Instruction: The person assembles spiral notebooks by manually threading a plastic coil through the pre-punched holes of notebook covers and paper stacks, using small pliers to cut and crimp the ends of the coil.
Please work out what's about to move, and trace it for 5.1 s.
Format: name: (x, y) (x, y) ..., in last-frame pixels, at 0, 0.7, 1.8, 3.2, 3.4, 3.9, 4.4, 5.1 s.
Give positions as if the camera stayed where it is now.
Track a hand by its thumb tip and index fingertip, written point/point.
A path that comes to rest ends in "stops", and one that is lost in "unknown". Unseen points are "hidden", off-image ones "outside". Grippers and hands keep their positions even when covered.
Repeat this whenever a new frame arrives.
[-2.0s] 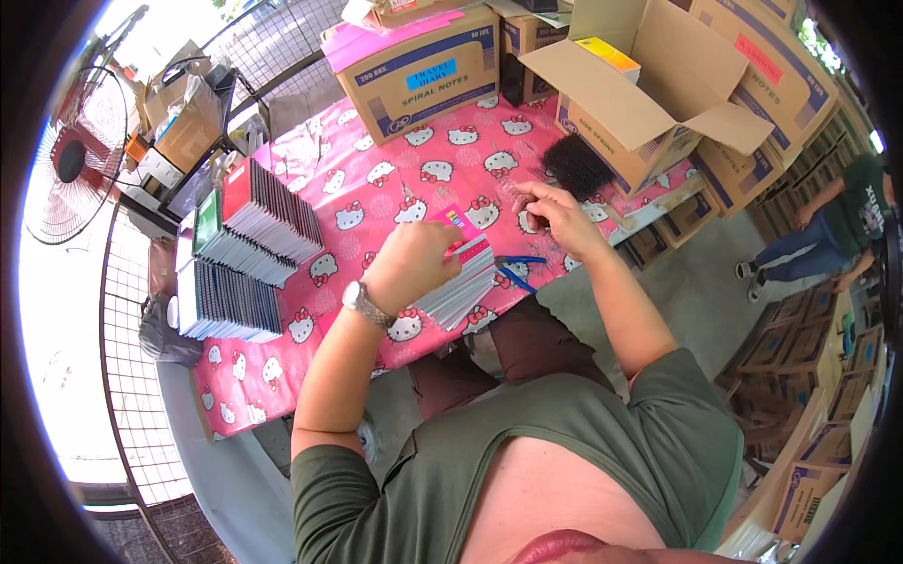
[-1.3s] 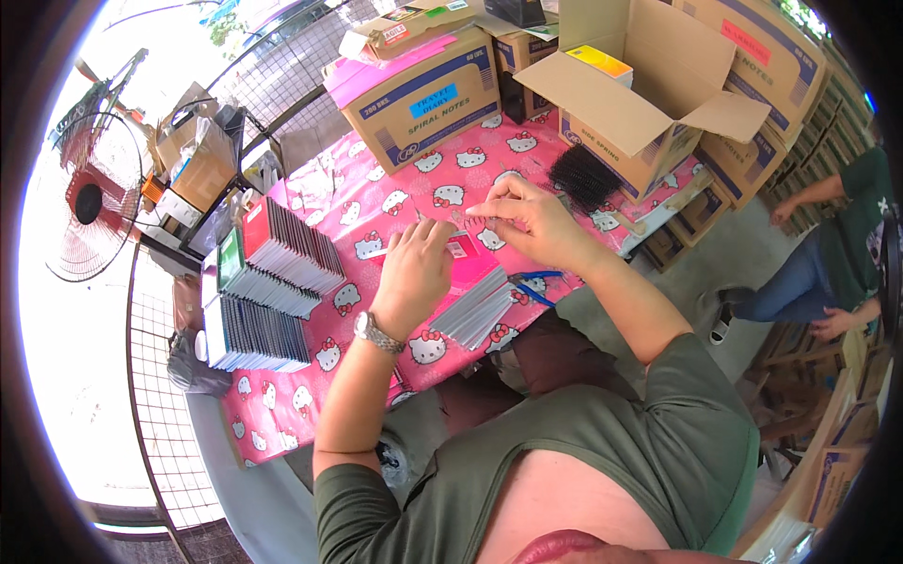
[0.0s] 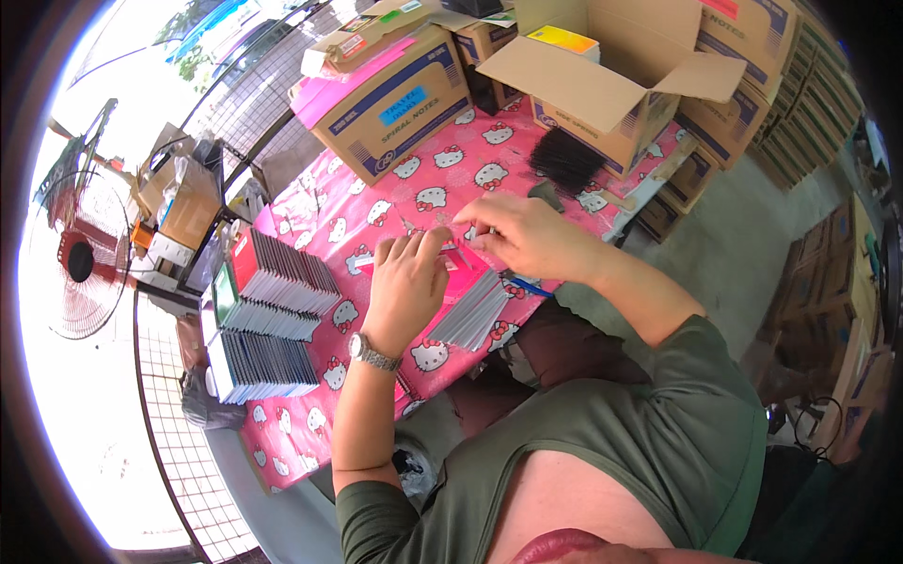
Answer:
blue-handled pliers: (525, 285) (525, 285) (525, 285) (440, 288) (429, 291) (495, 232) (521, 282) (521, 282)
dark grey rubber pad: (545, 196) (526, 198) (454, 222) (518, 214) stops
pink notebook: (449, 271) (441, 279) (438, 280) (436, 252) (432, 247) (326, 326) (338, 362) (379, 380)
black spiral coil: (466, 238) (459, 261) (451, 246) (421, 227) (421, 224) (328, 312) (362, 360) (396, 373)
left hand: (444, 260)/(445, 238) (438, 262)/(433, 256) (403, 267)/(391, 250) (393, 259)/(392, 252) (392, 272)/(390, 260) (306, 330)/(300, 319) (322, 389)/(318, 385) (379, 396)/(359, 399)
right hand: (477, 244)/(463, 219) (507, 206)/(533, 197) (467, 236)/(428, 221) (447, 304)/(435, 260) (438, 305)/(424, 265) (490, 252)/(482, 218) (518, 256)/(517, 240) (548, 167)/(549, 157)

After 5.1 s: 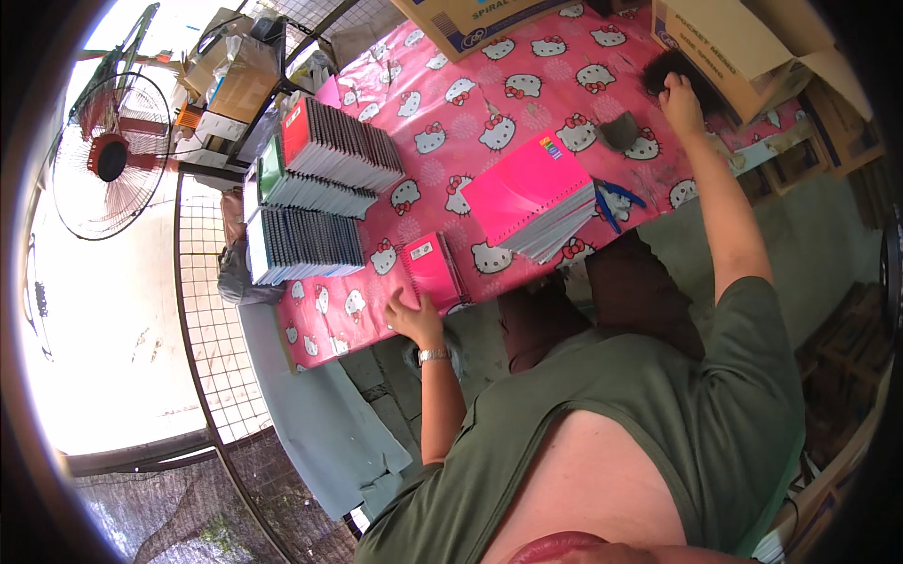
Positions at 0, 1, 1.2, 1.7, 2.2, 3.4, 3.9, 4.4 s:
pink notebook: (430, 271) (476, 295) stops
pink notebook: (525, 188) (533, 166) (531, 165) (532, 167) (524, 169) (528, 182) (536, 179) (524, 184)
black spiral coil: hidden (635, 116) (611, 125) (586, 154) (526, 143) (547, 146) stops
left hand: (426, 288)/(404, 287) (542, 202)/(534, 180) (538, 202)/(533, 181) (535, 197)/(533, 172) (530, 191)/(523, 167) (529, 153)/(519, 144) (536, 151)/(533, 129) (525, 158)/(513, 134)
right hand: (662, 89)/(665, 79) (637, 126)/(630, 109) (617, 141)/(606, 120) (590, 182)/(586, 144) (575, 192)/(523, 137) (567, 151)/(553, 136) (566, 149)/(550, 113) (591, 135)/(605, 111)

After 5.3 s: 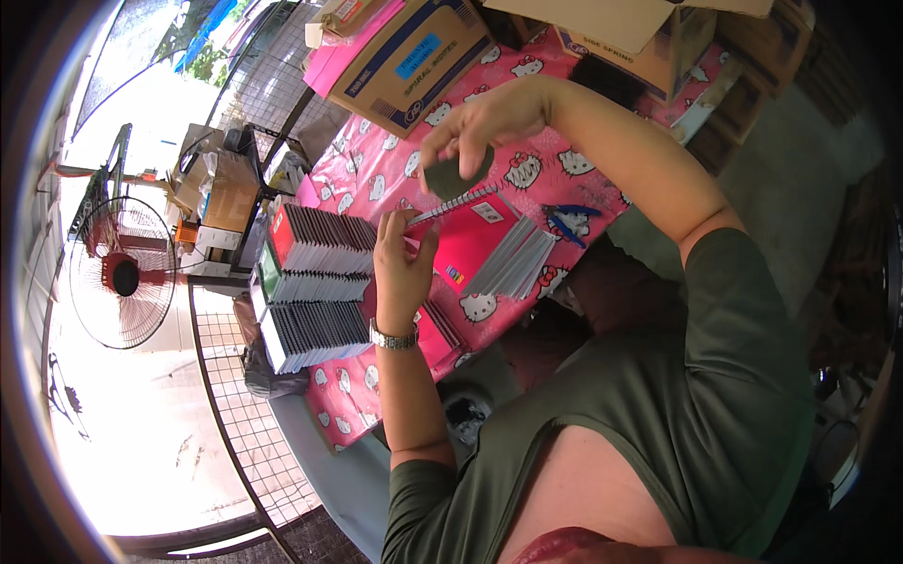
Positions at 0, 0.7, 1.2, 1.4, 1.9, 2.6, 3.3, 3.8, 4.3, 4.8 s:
blue-handled pliers: (564, 220) (564, 220) (547, 184) (457, 271) (431, 305) (559, 214) (584, 214) stops
dark grey rubber pad: (456, 173) (550, 149) stops
pink notebook: (463, 240) (455, 223) (456, 213) (457, 209) (430, 233) (397, 302) (443, 337) stops
stack of pink-covered punched sheets: (505, 257) (505, 257) (505, 257) (505, 257) (505, 257) (505, 257) (474, 239) (473, 243) (456, 249) (455, 250)
black spiral coil: (460, 200) (451, 190) (451, 183) (455, 184) (432, 198) (440, 269) (446, 326) stops
left hand: (434, 232)/(418, 215) (425, 222)/(416, 212) (436, 234)/(425, 227) (439, 240)/(428, 226) (409, 260)/(397, 241) (400, 277)/(388, 260) (449, 208)/(462, 215) (447, 212)/(458, 204) (421, 235)/(440, 206) (421, 239)/(439, 205)
right hand: (463, 184)/(437, 188) (545, 159)/(539, 132) (549, 217)/(548, 178) (508, 271)/(479, 223) (489, 272)/(467, 259) (552, 223)/(538, 182) (530, 231)/(499, 192) (530, 236)/(511, 190) (510, 212)/(486, 192) (510, 211)/(508, 196)

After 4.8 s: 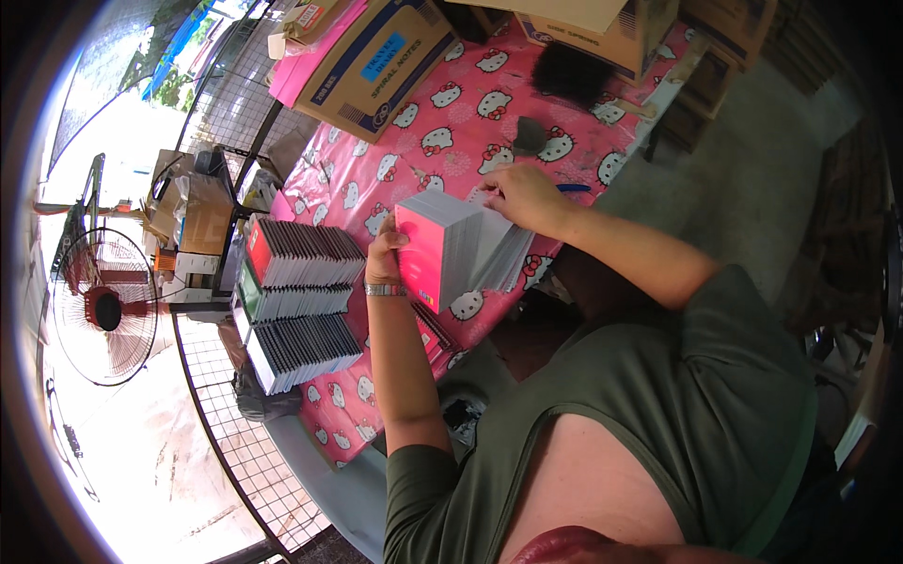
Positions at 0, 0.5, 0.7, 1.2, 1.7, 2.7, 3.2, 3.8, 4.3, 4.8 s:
pink notebook: hidden hidden (417, 239) (465, 232) (459, 215) (471, 220) (470, 220) (465, 229) (468, 224) (471, 226)
stack of pink-covered punched sheets: (436, 247) (408, 244) (429, 247) (480, 240) (494, 250) stops
black spiral coil: hidden hidden hidden hidden hidden (547, 73) (532, 123) (458, 188) (470, 186) (466, 193)
left hand: (399, 241)/(415, 205) (368, 253)/(370, 224) (389, 256)/(390, 246) (484, 262)/(451, 225) (469, 247)/(450, 229) (482, 253)/(468, 233) (474, 247)/(466, 228) (451, 207)/(441, 189) (456, 212)/(454, 192) (454, 212)/(455, 182)
right hand: (487, 203)/(484, 189) (440, 176)/(428, 176) (439, 225)/(439, 184) (448, 215)/(443, 208) (515, 224)/(518, 211) (547, 80)/(542, 70) (548, 133)/(532, 118) (492, 200)/(468, 167) (488, 177)/(468, 176) (480, 199)/(461, 165)

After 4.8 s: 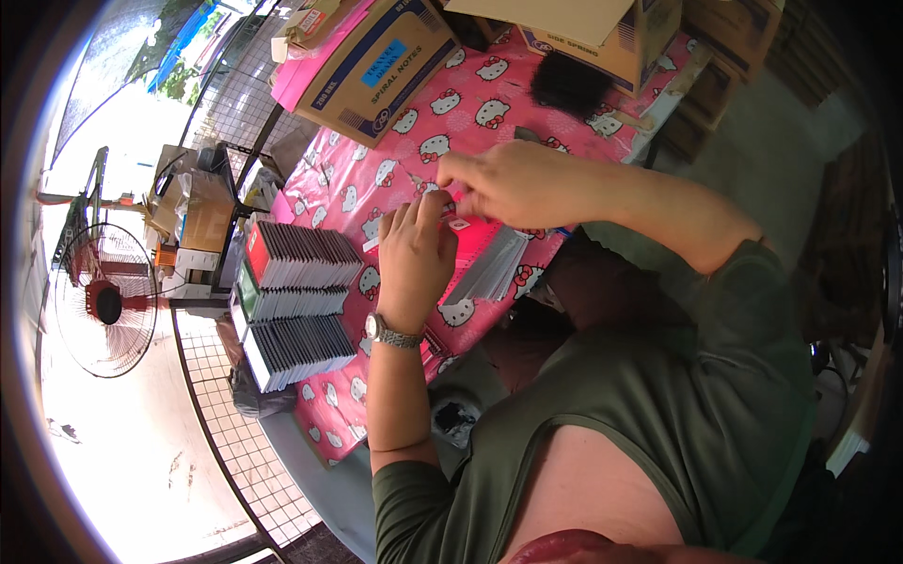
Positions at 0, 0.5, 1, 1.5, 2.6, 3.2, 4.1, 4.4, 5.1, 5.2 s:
blue-handled pliers: (562, 230) (562, 230) (562, 230) (562, 230) (556, 211) (443, 280) (549, 212) stops
dark grey rubber pad: (526, 135) (516, 154) (450, 194) (428, 187) (532, 151) stops
pink notebook: (460, 240) (449, 255) (447, 250) (440, 255) (429, 236) (427, 222) (424, 358) stops
black spiral coil: (454, 209) (470, 228) (456, 214) (440, 217) (420, 193) (416, 202) hidden hidden hidden hidden
black spiral coil: hidden hidden hidden hidden hidden hidden hidden (558, 87) (516, 124) (509, 130)
left hand: (444, 226)/(445, 197) (445, 239)/(430, 220) (436, 239)/(419, 222) (416, 249)/(400, 234) (403, 233)/(398, 227) (402, 255)/(402, 242) (450, 268)/(434, 252) (476, 260)/(463, 243) (468, 255)/(458, 226) (470, 258)/(462, 227)
right hand: (468, 215)/(451, 181) (514, 169)/(509, 152) (473, 196)/(439, 197) (449, 205)/(420, 204) (557, 219)/(555, 186) (464, 296)/(439, 255) (559, 110)/(560, 102) (561, 92)/(558, 88) (526, 131)/(512, 121) (522, 138)/(508, 129)

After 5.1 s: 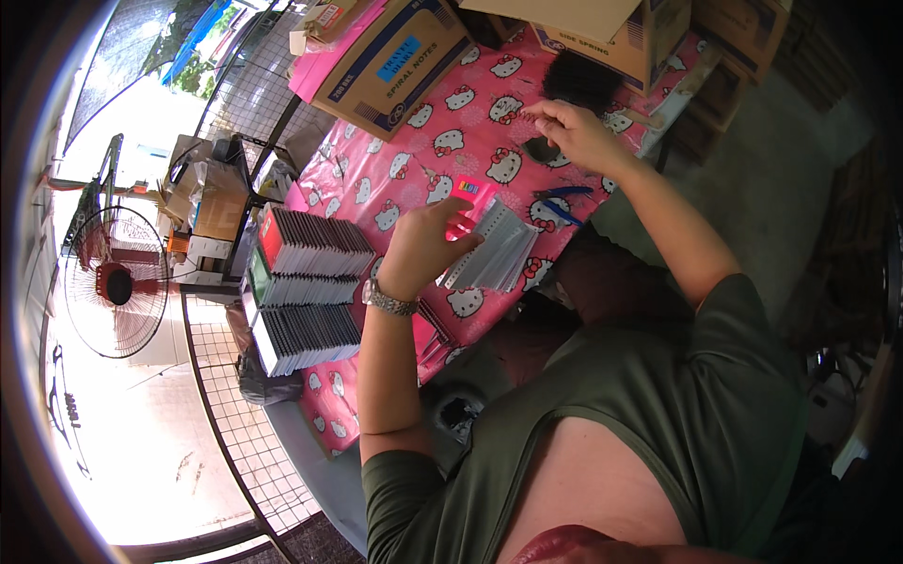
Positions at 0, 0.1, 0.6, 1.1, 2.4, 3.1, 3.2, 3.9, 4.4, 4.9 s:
dark grey rubber pad: (540, 148) (540, 148) (540, 148) (540, 148) (540, 148) (508, 143) (480, 143) (457, 181) (438, 176) (531, 158)
pink notebook: (467, 210) (474, 210) (475, 208) (463, 228) (468, 228) (456, 244) (460, 239) (461, 239) (460, 231) (455, 207)
black spiral coil: (528, 117) (521, 123) (522, 113) (514, 149) (480, 189) (500, 223) (480, 217) (472, 200) (470, 194) (444, 177)
left hand: (478, 241)/(469, 212) (481, 245)/(474, 214) (481, 244)/(477, 218) (435, 214)/(430, 189) (457, 217)/(457, 187) (448, 234)/(435, 220) (452, 231)/(436, 215) (432, 230)/(418, 215) (430, 225)/(416, 210) (413, 220)/(406, 214)
right hand: (537, 124)/(524, 114) (534, 130)/(520, 121) (529, 123)/(516, 117) (533, 156)/(515, 144) (473, 190)/(459, 170) (497, 157)/(502, 149) (477, 156)/(466, 161) (461, 193)/(440, 196) (438, 183)/(418, 192) (522, 174)/(523, 135)

